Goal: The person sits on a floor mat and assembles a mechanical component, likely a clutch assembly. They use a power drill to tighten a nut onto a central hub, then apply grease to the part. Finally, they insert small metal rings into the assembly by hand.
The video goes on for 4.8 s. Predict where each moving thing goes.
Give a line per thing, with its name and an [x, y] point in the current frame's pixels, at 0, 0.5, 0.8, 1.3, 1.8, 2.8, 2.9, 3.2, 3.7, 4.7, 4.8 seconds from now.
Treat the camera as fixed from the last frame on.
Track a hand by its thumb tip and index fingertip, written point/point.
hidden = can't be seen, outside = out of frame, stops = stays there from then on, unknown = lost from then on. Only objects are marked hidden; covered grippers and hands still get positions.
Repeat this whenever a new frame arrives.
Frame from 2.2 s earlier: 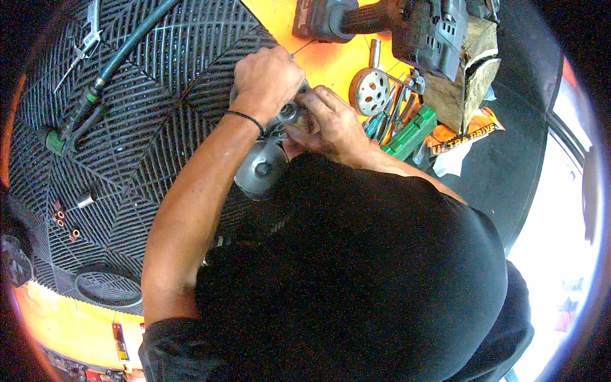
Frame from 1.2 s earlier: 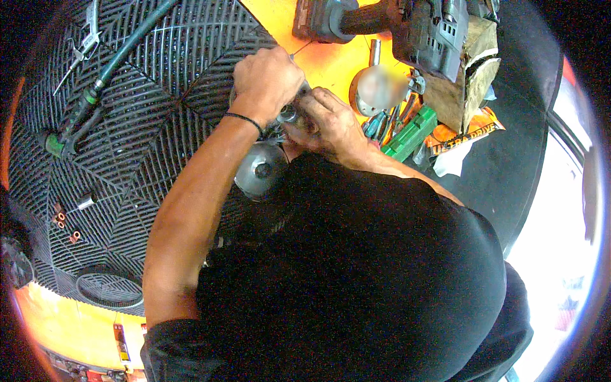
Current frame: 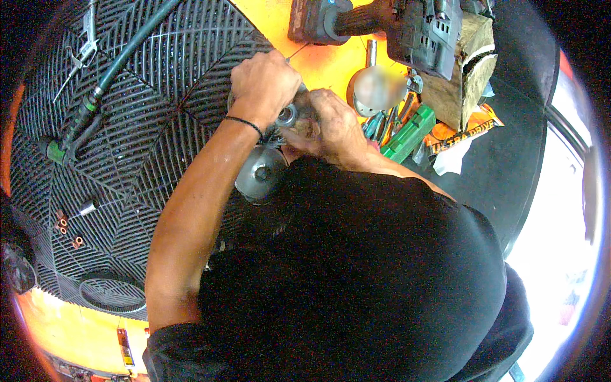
large steel socket: hidden hidden hidden hidden hidden [305, 123] [305, 124] [299, 130] [297, 125] [295, 130] [291, 127]
left hand: [286, 64]/[275, 70] [287, 64]/[276, 69] [279, 69]/[270, 74] [279, 63]/[266, 72] [278, 64]/[267, 72] [291, 65]/[276, 74] [290, 65]/[275, 74] [289, 66]/[274, 73] [295, 68]/[276, 67] [297, 94]/[280, 69] [297, 92]/[281, 68]
right hand: [287, 131]/[300, 110] [287, 128]/[300, 105] [276, 129]/[291, 109] [292, 116]/[304, 103] outside [311, 142]/[291, 112] [313, 142]/[289, 115] [307, 142]/[282, 120] [281, 135]/[286, 110] [274, 144]/[272, 119] [271, 142]/[275, 112]

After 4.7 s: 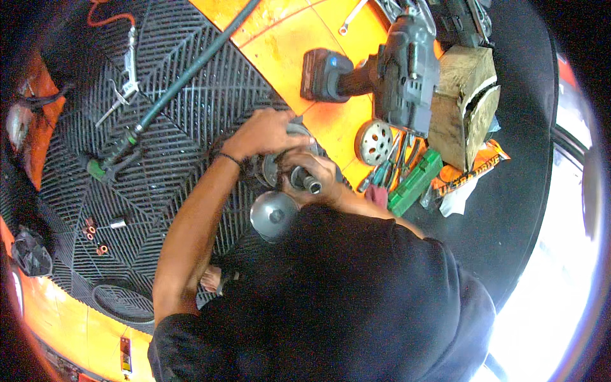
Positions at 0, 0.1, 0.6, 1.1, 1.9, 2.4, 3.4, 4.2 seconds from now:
cordless impact wrench: [393, 76] [393, 76] [393, 76] [393, 76] [393, 76] [393, 76] [393, 76] [399, 89]
large steel socket: [305, 180] [300, 176] [303, 180] [302, 181] [347, 102] [366, 104] [306, 175] [309, 160]
right hand: [287, 191]/[285, 170] [284, 189]/[287, 165] [280, 179]/[290, 159] [282, 179]/[296, 155] [338, 115]/[354, 89] [362, 119]/[362, 100] [302, 187]/[297, 157] [345, 73]/[327, 72]

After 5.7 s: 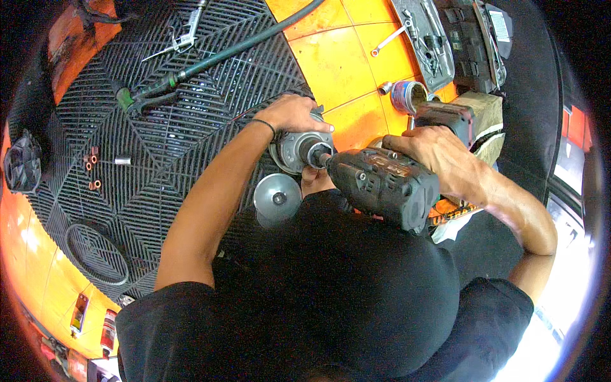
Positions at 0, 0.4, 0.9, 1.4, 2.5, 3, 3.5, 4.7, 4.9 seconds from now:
cordless impact wrench: [391, 181] [387, 183] [389, 188] [389, 176] [388, 178] [389, 180] [387, 181] [389, 167] [404, 179]
large steel socket: [316, 153] [318, 152] [316, 152] [315, 152] [316, 153] [316, 152] [316, 152] [320, 154] [334, 158]
left hand: [329, 130]/[313, 110] [335, 128]/[317, 108] [323, 131]/[303, 107] [326, 128]/[300, 107] [325, 128]/[303, 107] [327, 129]/[302, 107] [327, 129]/[302, 106] [333, 131]/[310, 112] [342, 136]/[327, 115]
right hand: [405, 176]/[393, 151] [402, 218]/[388, 188] [395, 212]/[381, 179] [404, 180]/[387, 151] [409, 188]/[385, 150] [410, 188]/[389, 154] [403, 196]/[383, 154] [403, 188]/[392, 135] [416, 209]/[406, 152]

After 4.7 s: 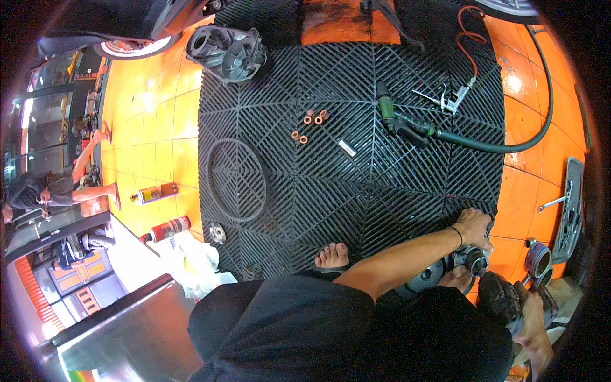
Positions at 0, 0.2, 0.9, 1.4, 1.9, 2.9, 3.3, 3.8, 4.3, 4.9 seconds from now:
cordless impact wrench: [503, 302] [505, 315] [497, 304] stops
left hand: [487, 251]/[482, 225] [490, 259]/[489, 236] [482, 243]/[477, 211] [486, 247]/[482, 217] stops
right hand: [503, 320]/[519, 281] [499, 339]/[517, 298] [512, 317]/[512, 282] [509, 328]/[512, 290] [513, 320]/[514, 289] [508, 315]/[515, 291] [507, 315]/[515, 291] [502, 318]/[511, 292] [499, 324]/[510, 292] [498, 324]/[512, 288]

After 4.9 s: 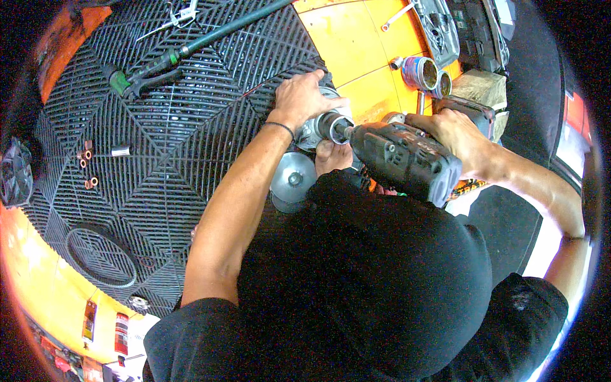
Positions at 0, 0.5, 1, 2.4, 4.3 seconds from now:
cordless impact wrench: [411, 156] [411, 157] [411, 158] [409, 164] [444, 115]
large steel socket: [335, 127] [336, 127] [336, 128] [338, 129] [306, 100]
left hand: [344, 104]/[318, 79] [345, 105]/[319, 77] [345, 105]/[321, 77] [347, 106]/[323, 77] [321, 115]/[316, 87]
right hand: [425, 176]/[408, 126] [423, 170]/[409, 126] [425, 172]/[413, 130] [423, 181]/[407, 140] [449, 137]/[447, 108]

